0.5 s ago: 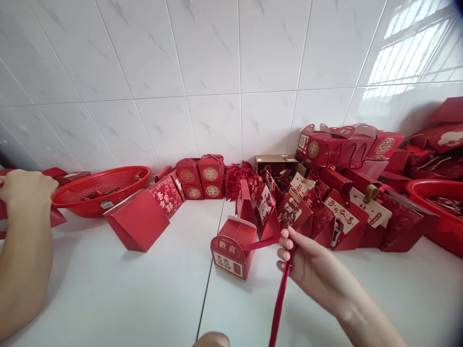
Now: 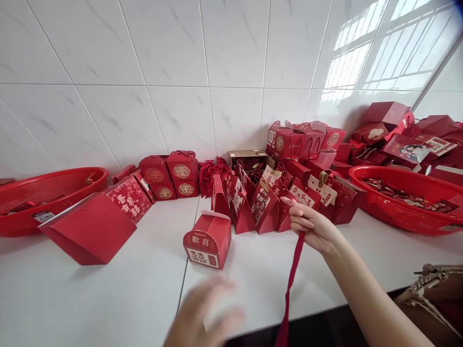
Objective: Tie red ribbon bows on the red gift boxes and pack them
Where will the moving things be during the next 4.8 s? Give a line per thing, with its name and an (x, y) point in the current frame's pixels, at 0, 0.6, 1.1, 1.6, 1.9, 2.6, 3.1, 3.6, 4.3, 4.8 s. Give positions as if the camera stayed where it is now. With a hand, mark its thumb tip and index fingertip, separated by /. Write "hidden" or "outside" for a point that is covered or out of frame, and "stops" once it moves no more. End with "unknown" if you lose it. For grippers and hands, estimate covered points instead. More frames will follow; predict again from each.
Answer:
small red gift box with rounded flaps: (208, 240) (233, 273) (238, 274) (236, 271) (231, 266) (226, 279) (227, 278) (229, 279) (231, 275) (233, 275)
red ribbon: (293, 272) (304, 270) (277, 280) (263, 275) (255, 260) (247, 273) (249, 278) (251, 280) (255, 259) (235, 255)
left hand: (227, 306)/(225, 273) (215, 289)/(234, 246) (241, 254)/(251, 254) (235, 246)/(239, 255) (210, 224)/(215, 232) (197, 268)/(193, 263) (198, 271)/(192, 263) (200, 253)/(202, 270) (210, 260)/(206, 274) (195, 289)/(193, 301)
right hand: (291, 203)/(287, 199) (286, 242)/(290, 263) (252, 254)/(264, 277) (247, 244)/(253, 255) (228, 233)/(229, 243) (217, 248)/(221, 260) (214, 255)/(216, 267) (210, 253)/(215, 268) (262, 262)/(265, 257) (262, 287)/(270, 303)

